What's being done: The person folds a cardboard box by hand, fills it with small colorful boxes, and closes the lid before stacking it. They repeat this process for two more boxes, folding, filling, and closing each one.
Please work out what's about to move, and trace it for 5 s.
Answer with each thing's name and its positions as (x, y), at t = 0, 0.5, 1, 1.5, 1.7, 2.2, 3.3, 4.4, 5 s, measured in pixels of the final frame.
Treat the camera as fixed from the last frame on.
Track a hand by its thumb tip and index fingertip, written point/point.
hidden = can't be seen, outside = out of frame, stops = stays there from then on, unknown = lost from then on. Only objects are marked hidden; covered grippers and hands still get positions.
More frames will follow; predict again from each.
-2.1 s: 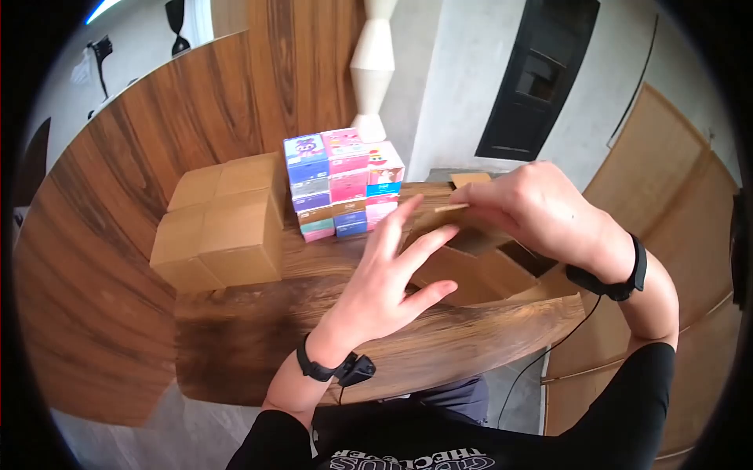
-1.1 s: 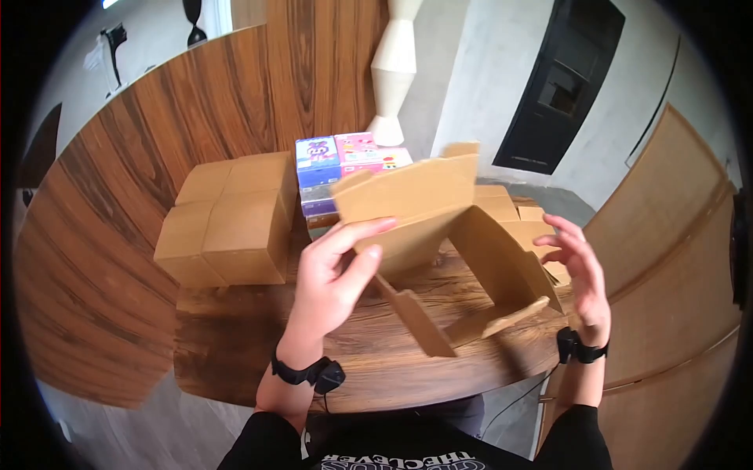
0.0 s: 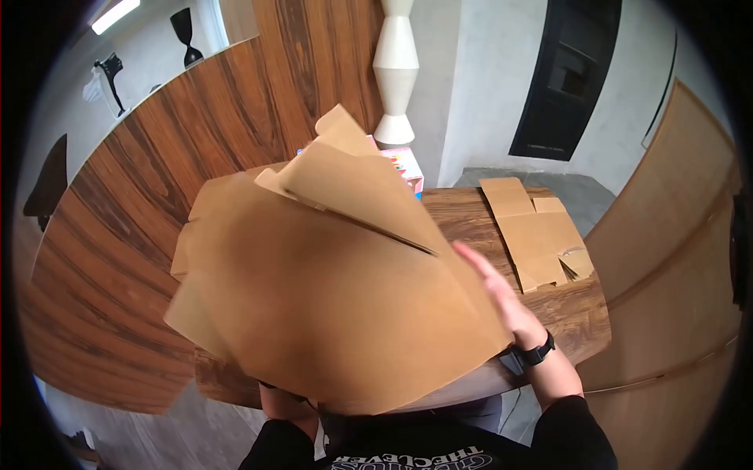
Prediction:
brown cardboard box: (341, 282) (431, 326) (425, 303) (412, 318) (420, 323) (422, 325) (429, 319) (430, 315) (445, 340)
left hand: (295, 247)/(325, 205) (386, 284)/(413, 263) (375, 281)/(396, 255) (364, 285)/(367, 276) (371, 288)/(377, 287) (373, 294)/(383, 298) (396, 319)/(413, 305) (395, 384)/(379, 277) (377, 298)/(384, 288)
right hand: (486, 294)/(460, 243) (467, 274)/(463, 261) (477, 363)/(481, 295) (461, 365)/(467, 357) (470, 360)/(477, 354) (462, 366)/(471, 359) (460, 337)/(453, 304) (464, 357)/(460, 317) (483, 255)/(461, 268)

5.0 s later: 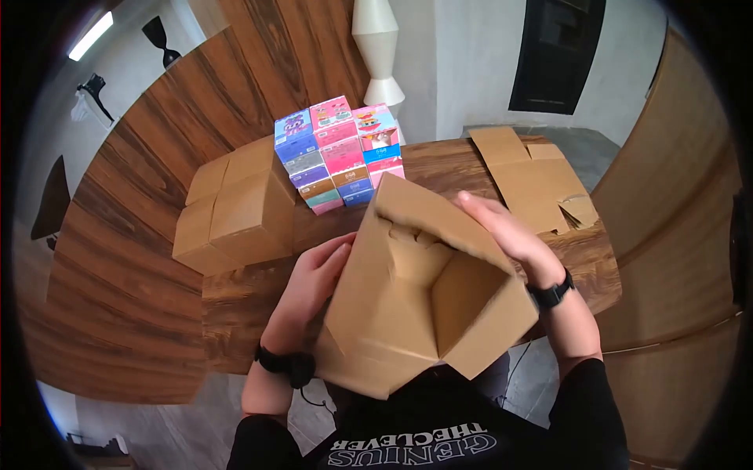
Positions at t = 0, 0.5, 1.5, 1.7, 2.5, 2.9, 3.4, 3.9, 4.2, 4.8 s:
brown cardboard box: (424, 288) (404, 263) (400, 271) (397, 264) stops
bunch of white, blue and pink toy boxes: (378, 135) (378, 135) (378, 135) (378, 135) (386, 138) (387, 137) (387, 141) (407, 125) (426, 124) (439, 198)
left hand: (349, 247)/(361, 239) (319, 247)/(333, 240) (355, 227)/(364, 227) (369, 195)/(378, 192) (381, 190)/(372, 169) (385, 189)/(372, 167) (388, 194)/(378, 169) (378, 193)/(379, 190) (383, 230)/(379, 217) (373, 225)/(371, 226)
right hand: (460, 196)/(443, 213) (461, 216)/(460, 223) (421, 133)/(417, 144) (407, 134)/(403, 123) (399, 170)/(400, 148) (416, 109)/(400, 135) (384, 112)/(385, 133) (412, 98)/(408, 119) (443, 93)/(426, 116) (436, 171)/(428, 186)

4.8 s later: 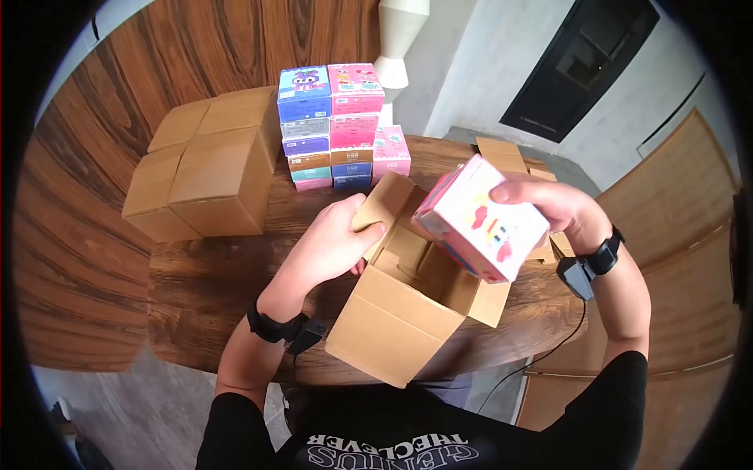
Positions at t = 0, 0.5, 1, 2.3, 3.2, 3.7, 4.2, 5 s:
brown cardboard box: (412, 276) (410, 279) (409, 275) (424, 263) (422, 279) (426, 271) (421, 270) (404, 281)
bunch of white, blue and pink toy boxes: (480, 219) (418, 239) (409, 252) (431, 265) (431, 265) hidden hidden hidden
left hand: (385, 225)/(378, 225) (378, 224)/(373, 227) (379, 227)/(377, 223) (368, 369)/(367, 342) (387, 285)/(378, 225) (388, 321)/(392, 288) (381, 324)/(391, 317) (419, 352)/(371, 304)
right hand: (492, 191)/(460, 197) (418, 278)/(411, 207) (424, 285)/(403, 220) (480, 252)/(478, 198) (465, 297)/(483, 235) (465, 325)/(461, 298) (463, 325)/(454, 305) (421, 362)/(424, 327)

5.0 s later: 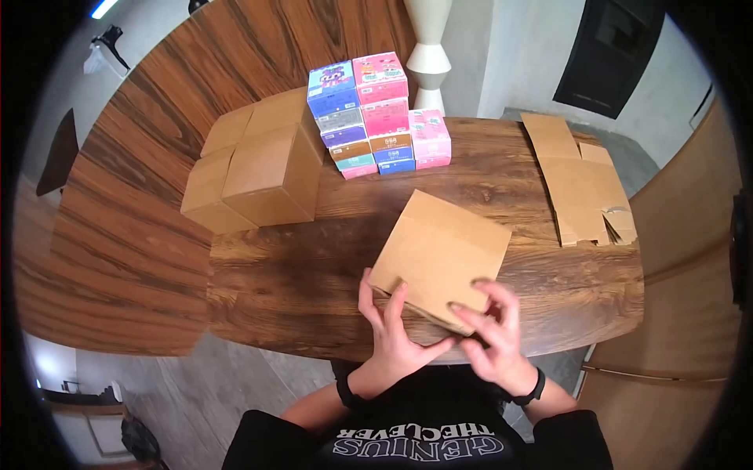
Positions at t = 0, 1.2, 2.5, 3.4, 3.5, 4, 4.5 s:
brown cardboard box: (441, 261) (214, 109) stops
brown cardboard box: (580, 184) (580, 184) (580, 184) (578, 185) (579, 187) (596, 176) (567, 208)
left hand: (455, 334)/(400, 281) (212, 114)/(172, 113) outside (230, 420)/(300, 396) (244, 387)/(301, 378) (412, 300)/(422, 283) (468, 284)/(484, 221)
right hand: (452, 343)/(455, 307) (595, 211)/(598, 196) (603, 207)/(603, 202) (612, 203)/(630, 206) (613, 202)/(632, 203) (657, 174)/(651, 164) (642, 222)/(639, 189)

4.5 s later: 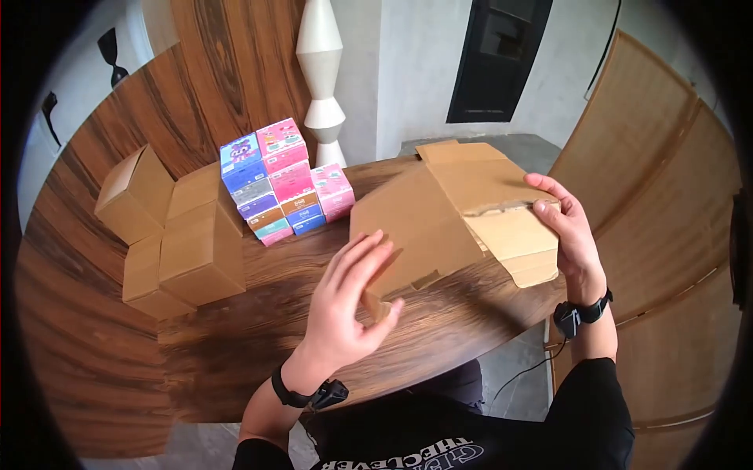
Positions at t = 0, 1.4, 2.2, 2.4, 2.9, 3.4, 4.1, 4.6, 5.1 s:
brown cardboard box: (453, 217) (318, 258) (337, 300) (339, 303) (330, 307) (331, 295) (365, 287) (351, 282) (354, 307)
left hand: (393, 306)/(389, 250) (257, 228)/(271, 213) (289, 326)/(316, 287) (304, 320)/(322, 291) (307, 325)/(326, 274) (300, 331)/(311, 251) (317, 275)/(319, 274) (295, 256)/(300, 230) (308, 282)/(316, 263)
right hand: (533, 203)/(524, 178) (395, 304)/(406, 281) (410, 320)/(407, 302) (404, 318)/(400, 306) (374, 317)/(356, 299) (394, 317)/(384, 270) (404, 261)/(399, 258) (435, 310)/(399, 267) (403, 218)/(377, 206)

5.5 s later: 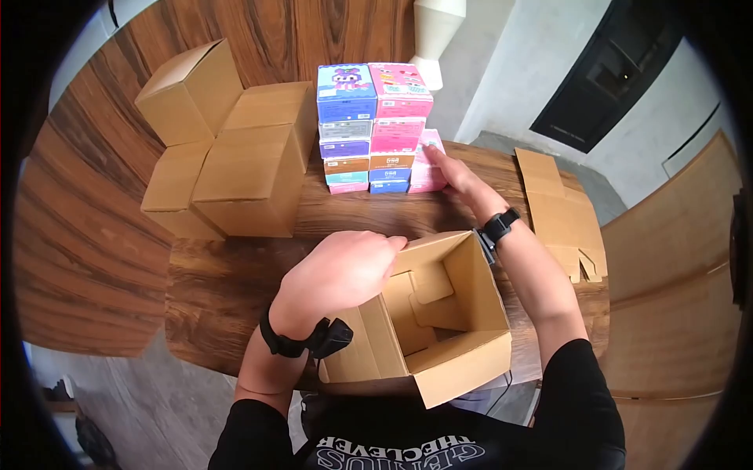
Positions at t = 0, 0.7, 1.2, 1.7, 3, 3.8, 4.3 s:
brown cardboard box: (429, 308) (426, 306) (430, 323) (434, 311) (440, 287) stops
pair of light pink toy boxes: (428, 162) (484, 160) (445, 281) (433, 268) (450, 264) stops
pink toy box: (400, 88) (400, 88) (400, 88) (400, 88) (410, 82) (429, 281) (422, 285)
left hand: (385, 261)/(394, 247) (389, 245)/(398, 236) (392, 244)/(395, 242) (391, 289)/(377, 258) (382, 274)/(379, 233) stops
right hand: (431, 146)/(426, 163) (511, 157)/(495, 153) (485, 299)/(452, 234) (460, 293)/(453, 243) (430, 75)/(428, 95) (457, 304)/(453, 272) (448, 305)/(466, 265)

